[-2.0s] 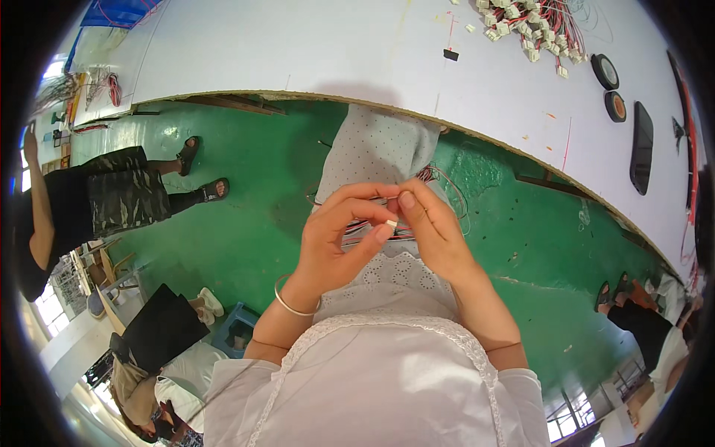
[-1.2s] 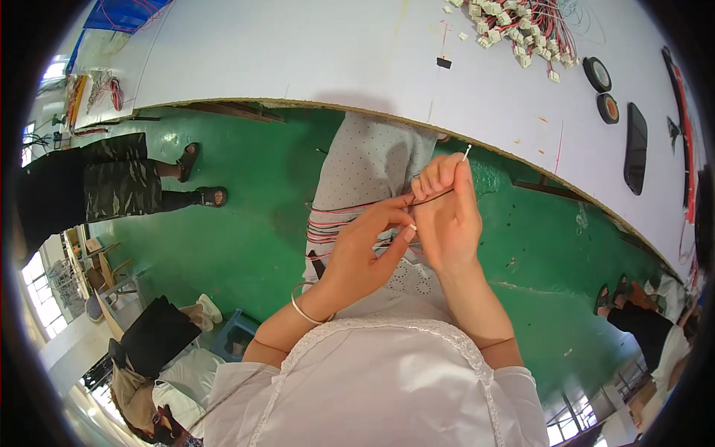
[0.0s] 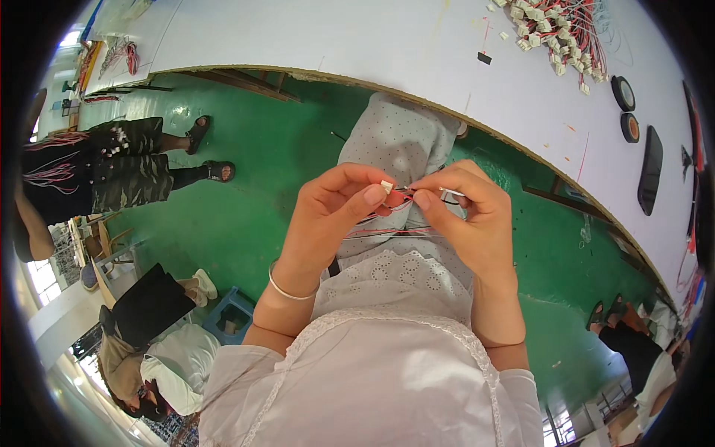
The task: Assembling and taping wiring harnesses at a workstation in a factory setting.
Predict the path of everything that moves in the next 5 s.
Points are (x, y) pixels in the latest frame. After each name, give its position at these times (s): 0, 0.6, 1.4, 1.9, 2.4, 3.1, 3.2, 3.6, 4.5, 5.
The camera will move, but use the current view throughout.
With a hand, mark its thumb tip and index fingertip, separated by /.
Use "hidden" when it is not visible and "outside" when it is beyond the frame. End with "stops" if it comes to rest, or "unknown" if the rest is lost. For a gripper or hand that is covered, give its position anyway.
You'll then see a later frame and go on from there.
small white plastic connector: (387, 187) (393, 193) (387, 190) (360, 178) (365, 185) (361, 181) (362, 181) (359, 181) (340, 137) (303, 77)
red, black and white wire set: (430, 193) (432, 199) (420, 204) (395, 193) (388, 191) (378, 193) (378, 192) (381, 187) (361, 141) (321, 88)
left hand: (377, 188)/(386, 179) (382, 194)/(390, 183) (380, 196)/(387, 183) (350, 179)/(364, 173) (352, 183)/(366, 179) (350, 184)/(364, 176) (349, 183)/(364, 176) (346, 182)/(363, 172) (332, 141)/(340, 132) (294, 78)/(301, 77)
right hand: (419, 200)/(418, 189) (416, 203)/(418, 193) (409, 203)/(409, 192) (415, 192)/(414, 179) (400, 185)/(407, 187) (382, 198)/(392, 193) (381, 198)/(390, 193) (385, 188)/(393, 182) (349, 134)/(357, 133) (334, 96)/(332, 100)

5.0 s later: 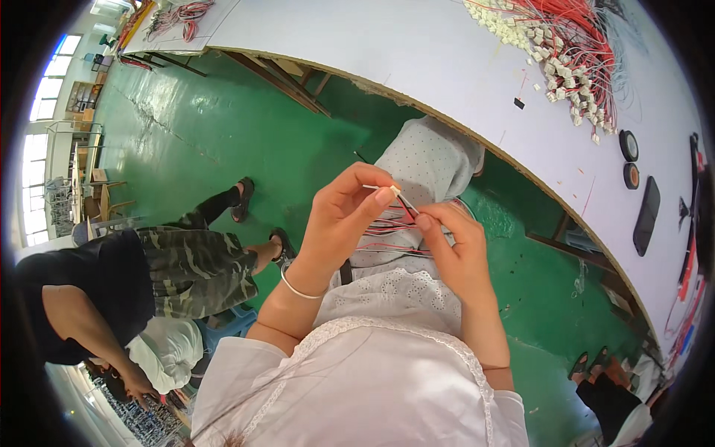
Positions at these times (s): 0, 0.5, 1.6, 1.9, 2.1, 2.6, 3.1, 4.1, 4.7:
small white plastic connector: (394, 191) (392, 172) (418, 66) (431, 94) (427, 108) (438, 139) (439, 151) (462, 201) (501, 233)
red, black and white wire set: (410, 209) (403, 218) (381, 99) (393, 132) (381, 149) (389, 162) (394, 163) (420, 211) (463, 238)
left hand: (384, 191)/(391, 188) (384, 176)/(404, 182) (401, 88)/(405, 69) (411, 118)/(417, 94) (412, 131)/(416, 108) (419, 151)/(426, 145) (425, 163)/(428, 152) (447, 207)/(447, 200) (462, 230)/(476, 228)
right hand: (421, 221)/(414, 219) (427, 225)/(418, 221) (426, 78)/(421, 88) (436, 105)/(430, 112) (437, 115)/(434, 124) (449, 141)/(439, 120) (446, 154)/(434, 136) (462, 197)/(452, 184) (492, 241)/(498, 215)

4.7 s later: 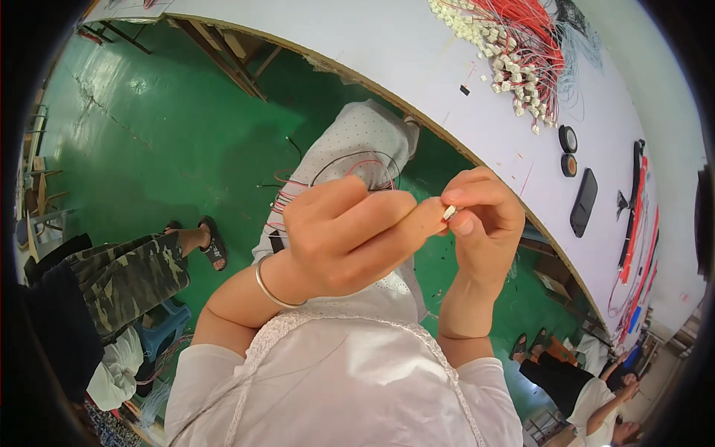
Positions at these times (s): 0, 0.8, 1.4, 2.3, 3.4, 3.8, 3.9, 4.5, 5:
small white plastic connector: (449, 212) (452, 228) (438, 229) (433, 243) (415, 199) (418, 183) (420, 172) (296, 62) (438, 131)
red, black and white wire set: (408, 218) (419, 239) (403, 232) (396, 232) (372, 201) (404, 176) (403, 176) (310, 134) (397, 153)
black tape roll with orange core: (569, 165) (569, 165) (569, 165) (569, 165) (569, 165) (569, 165) (569, 165) (569, 165) (470, 197)
left hand: (406, 212)/(423, 205) (413, 227)/(429, 226) (409, 224)/(421, 219) (410, 239)/(415, 230) (396, 204)/(398, 189) (398, 191)/(403, 193) (398, 184)/(403, 184) (285, 79)/(297, 74) (404, 138)/(412, 134)
right hand: (439, 220)/(445, 194) (451, 230)/(454, 214) (438, 232)/(442, 217) (434, 244)/(434, 232) (426, 195)/(424, 185) (421, 191)/(424, 176) (427, 180)/(430, 164) (586, 174)/(589, 171) (483, 220)/(492, 201)

